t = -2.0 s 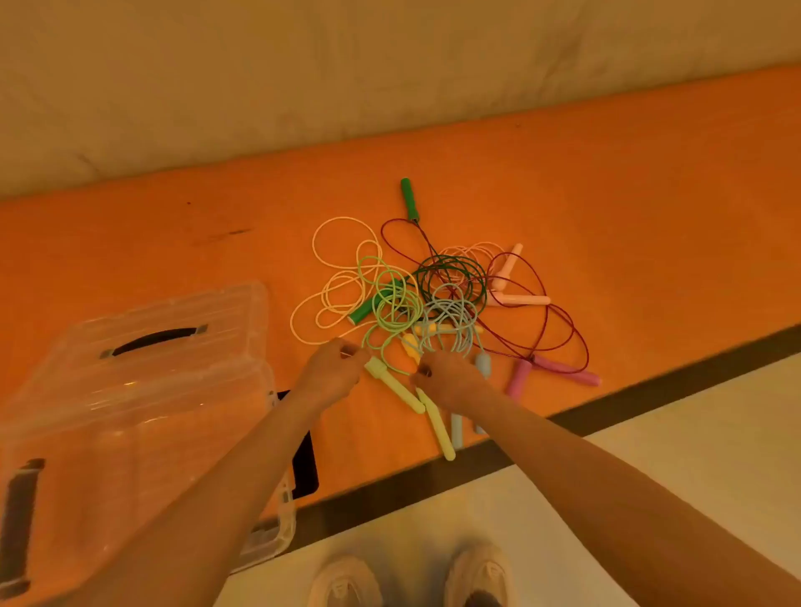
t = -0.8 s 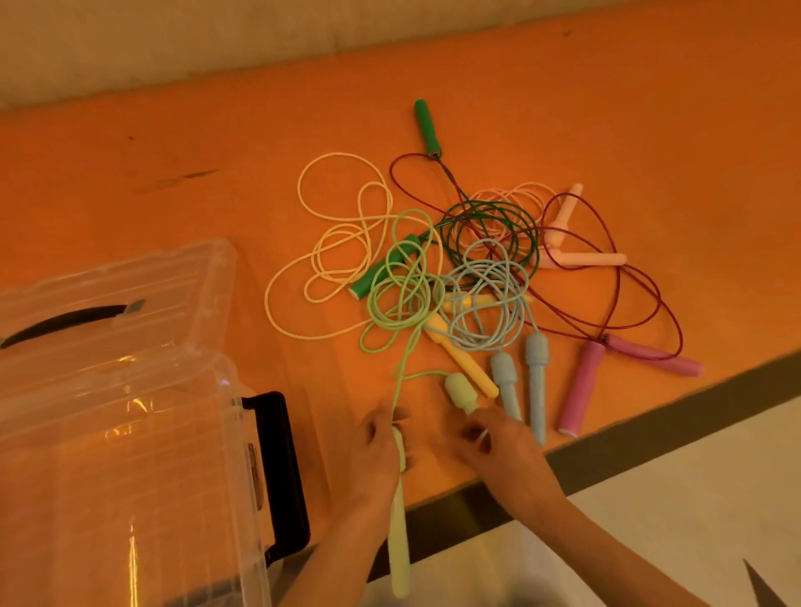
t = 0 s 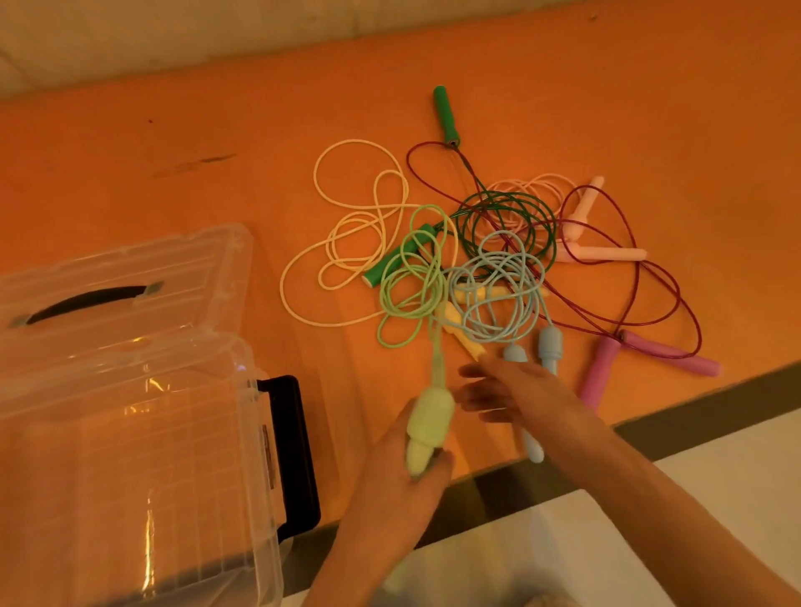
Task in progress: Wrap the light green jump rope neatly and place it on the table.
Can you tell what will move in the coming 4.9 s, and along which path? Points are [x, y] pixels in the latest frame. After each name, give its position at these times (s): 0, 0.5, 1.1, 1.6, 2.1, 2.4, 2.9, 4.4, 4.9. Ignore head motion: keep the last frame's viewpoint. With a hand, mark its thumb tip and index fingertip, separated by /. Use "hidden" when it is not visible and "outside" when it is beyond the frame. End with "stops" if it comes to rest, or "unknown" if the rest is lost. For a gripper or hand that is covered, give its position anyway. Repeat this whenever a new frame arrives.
left hand: [450, 448]/[454, 391] [458, 437]/[427, 373] outside/[459, 599] unknown
right hand: [468, 361]/[451, 374] [510, 271]/[490, 287] unknown

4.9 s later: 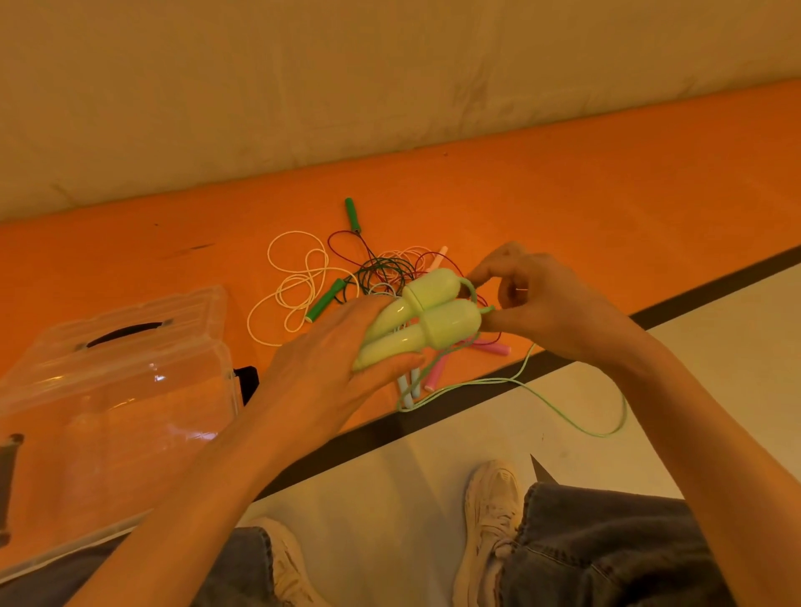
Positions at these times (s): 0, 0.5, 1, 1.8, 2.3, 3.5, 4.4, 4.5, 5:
light green jump rope: [423, 320] [438, 319] [452, 315] [454, 310] [444, 305] [447, 296] [447, 289] [447, 286] [450, 255]
left hand: [426, 360]/[413, 305] [450, 367]/[437, 325] [458, 355]/[457, 314] [452, 348]/[437, 322] [445, 338]/[445, 286] [433, 339]/[421, 296] [430, 319]/[421, 260] [435, 318]/[425, 258] [443, 290]/[423, 231]
right hand: [462, 321]/[457, 289] [477, 306]/[473, 292] [499, 289]/[478, 278] [526, 306]/[485, 281] [509, 286]/[485, 280] [517, 271]/[491, 267] [522, 269]/[494, 260] [522, 267]/[494, 258] [378, 396]/[362, 353]

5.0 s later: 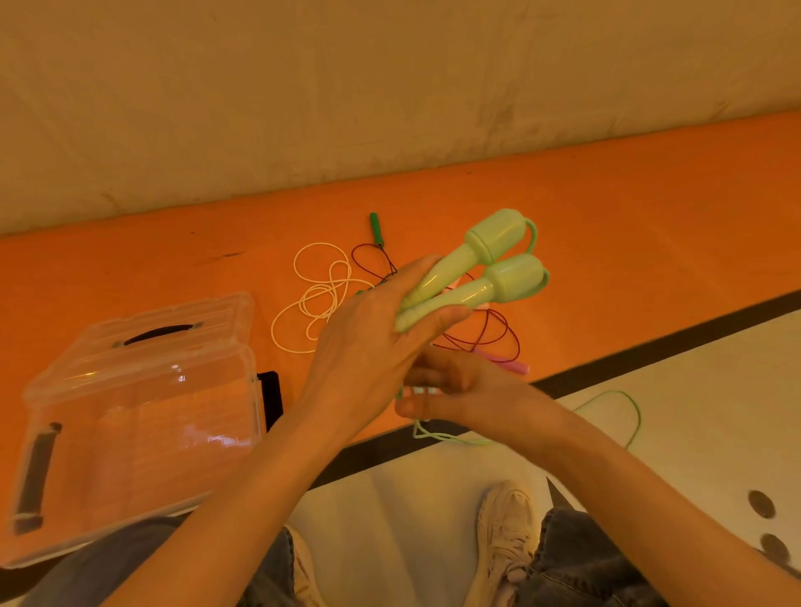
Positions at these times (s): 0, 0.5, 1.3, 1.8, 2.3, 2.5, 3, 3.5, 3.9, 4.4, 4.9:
light green jump rope: [473, 273] [455, 304] [473, 375] [476, 380] [508, 418] [511, 424] [511, 418] [514, 416] [515, 411] [515, 410] [521, 368]
left hand: [466, 307]/[448, 250] [451, 322]/[440, 271] [491, 410]/[477, 329] [468, 401]/[477, 319] [510, 452]/[519, 366] [502, 463]/[515, 379] [490, 455]/[511, 371] [497, 451]/[506, 384] [515, 468]/[506, 373] [506, 432]/[518, 350] [517, 427]/[516, 336]
right hand: [399, 406]/[384, 363] [456, 363]/[451, 378] [477, 337]/[483, 324] [531, 317]/[523, 303] [484, 321]/[482, 307] [480, 327]/[477, 314] [485, 327]/[484, 316] [487, 334]/[489, 321] [490, 335]/[489, 322] [496, 333]/[494, 322] [515, 329]/[502, 323]

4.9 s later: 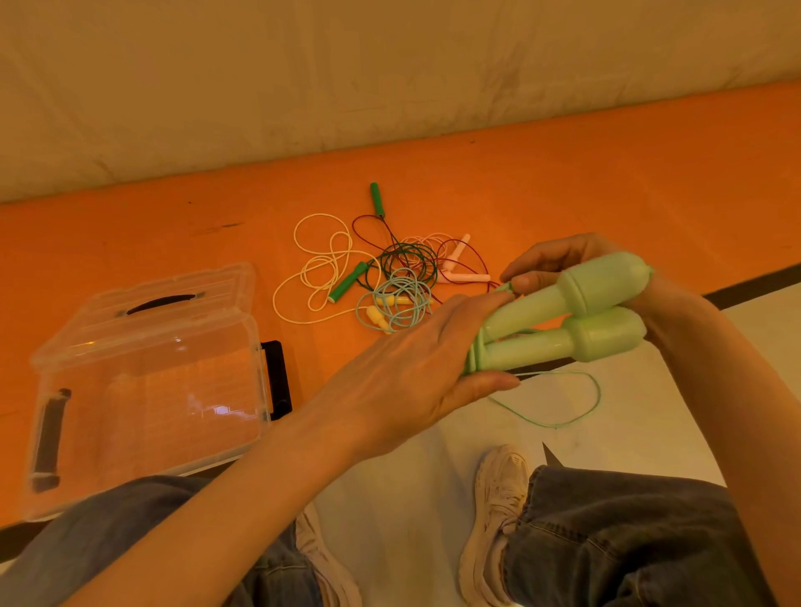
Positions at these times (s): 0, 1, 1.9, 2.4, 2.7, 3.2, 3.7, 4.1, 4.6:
light green jump rope: [526, 328] [438, 269] [415, 281] [456, 337] [476, 378] [497, 392] [504, 367] [495, 337] [416, 260]
left hand: [522, 379]/[523, 294] [450, 301]/[426, 253] [418, 312]/[388, 265] [457, 361]/[443, 313] [474, 406]/[470, 346] [493, 429]/[507, 355] [500, 408]/[492, 338] [501, 377]/[486, 313] [430, 292]/[404, 239]
right hand: [520, 292]/[506, 287] [455, 358]/[449, 351] [488, 350]/[485, 347] [528, 260]/[519, 252] [508, 269]/[507, 259] [493, 282]/[492, 274] [495, 284]/[492, 280] [501, 321]/[498, 305] [493, 344]/[476, 349]

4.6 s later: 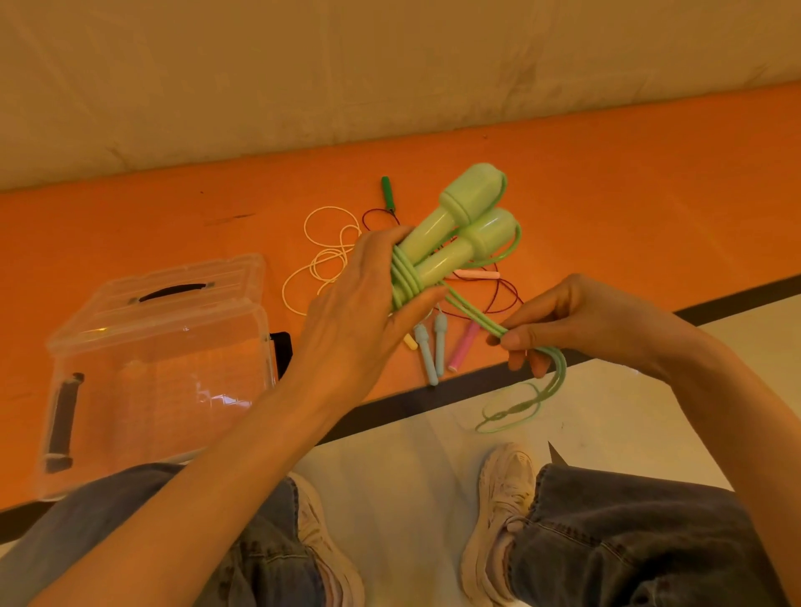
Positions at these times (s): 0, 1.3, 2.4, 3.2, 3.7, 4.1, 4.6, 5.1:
light green jump rope: [432, 254] [433, 289] [478, 369] [441, 289] [426, 279] [436, 298] [438, 302] [436, 317]
left hand: [445, 287]/[420, 233] [441, 321]/[414, 273] [479, 400]/[495, 319] [460, 327]/[445, 261] [437, 304]/[412, 253] [440, 324]/[430, 247] [439, 339]/[430, 240] [439, 341]/[420, 282]
right hand: [508, 340]/[489, 345] [498, 343]/[476, 322] [482, 274]/[480, 267] [477, 308]/[479, 315] [462, 340]/[448, 347] [465, 325]/[462, 347] [464, 325]/[456, 349] [508, 357]/[504, 332]

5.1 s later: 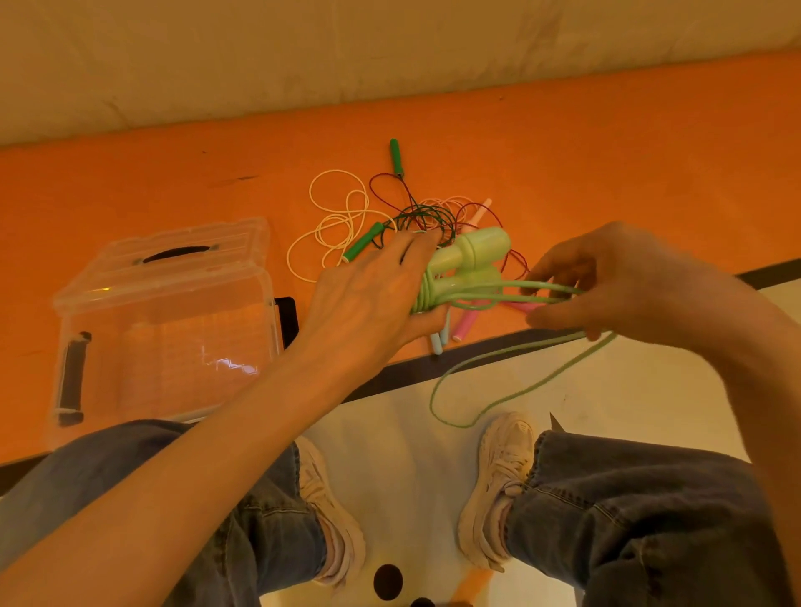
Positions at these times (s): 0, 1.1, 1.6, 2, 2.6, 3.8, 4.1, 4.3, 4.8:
light green jump rope: [444, 278] [480, 316] [472, 287] [446, 242] [429, 230] [437, 280] [439, 288] [440, 290] [467, 325]
left hand: [447, 302]/[428, 242] [483, 349]/[494, 269] [485, 325]/[482, 247] [468, 277]/[442, 206] [452, 259]/[425, 195] [459, 318]/[425, 251] [460, 315]/[431, 254] [445, 326]/[425, 263] [484, 358]/[471, 284]
right hand: [518, 320]/[516, 294] [486, 220]/[489, 209] [513, 232]/[515, 208] [495, 282]/[493, 295] [498, 302]/[479, 327] [482, 308]/[478, 300] [472, 305]/[464, 292] [531, 285]/[513, 265] [494, 230]/[496, 215]

